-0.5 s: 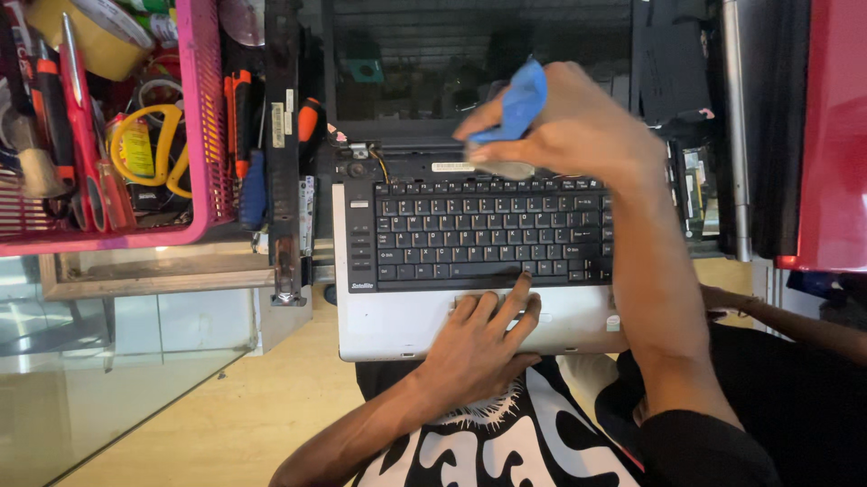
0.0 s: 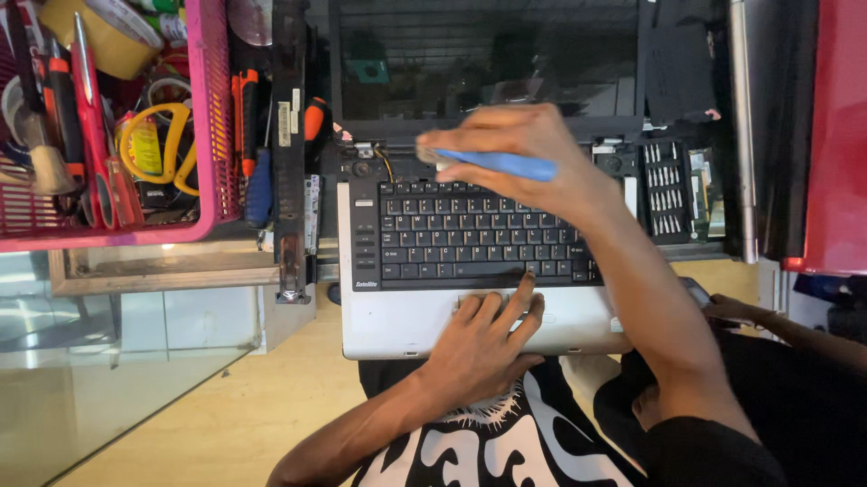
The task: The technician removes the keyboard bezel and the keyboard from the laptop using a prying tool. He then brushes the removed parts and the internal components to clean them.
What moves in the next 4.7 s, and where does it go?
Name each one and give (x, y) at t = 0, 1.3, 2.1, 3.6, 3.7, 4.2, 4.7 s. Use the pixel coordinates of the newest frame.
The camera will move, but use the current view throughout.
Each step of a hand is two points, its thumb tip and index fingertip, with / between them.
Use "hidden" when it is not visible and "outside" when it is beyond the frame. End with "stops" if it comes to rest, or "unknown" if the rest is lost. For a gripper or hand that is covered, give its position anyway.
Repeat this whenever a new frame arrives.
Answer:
blue-handled paintbrush: (481, 161) (668, 141) (779, 132) (664, 145) stops
long keyboard bezel strip, silver with black underside: (289, 146) (289, 146) (289, 146) (289, 146) (289, 146) (287, 124) (254, 123)
left hand: (543, 370)/(537, 309) (552, 370)/(553, 302) (491, 252)/(498, 204) (234, 274)/(246, 291) (296, 211)/(302, 235) (309, 206)/(276, 195) (265, 210)/(268, 193)
right hand: (442, 188)/(425, 146) (622, 161)/(614, 139) (754, 129)/(823, 97) (593, 198)/(573, 192) (591, 198)/(578, 192) (562, 244)/(552, 226) (549, 241)/(541, 223)

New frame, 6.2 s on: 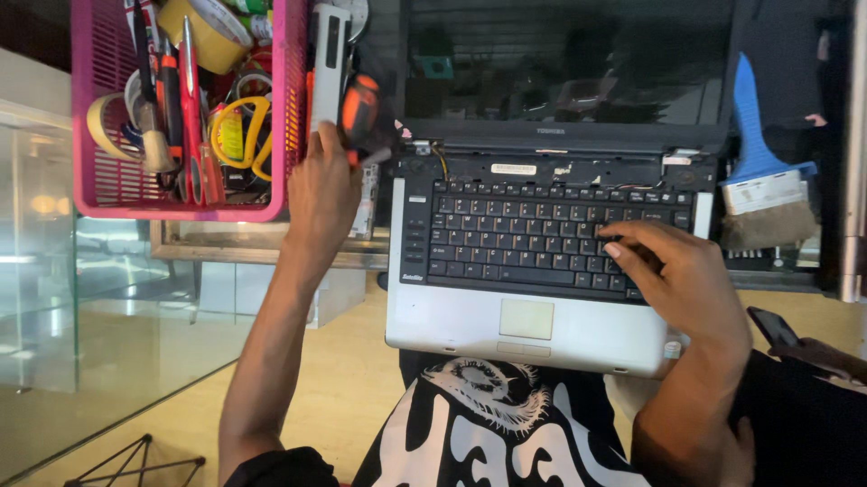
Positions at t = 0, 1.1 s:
orange and black screwdriver: (358, 122) (697, 159)
left hand: (360, 170)/(335, 145) (475, 265)/(477, 225)
right hand: (614, 259)/(604, 238) (705, 167)/(757, 134)

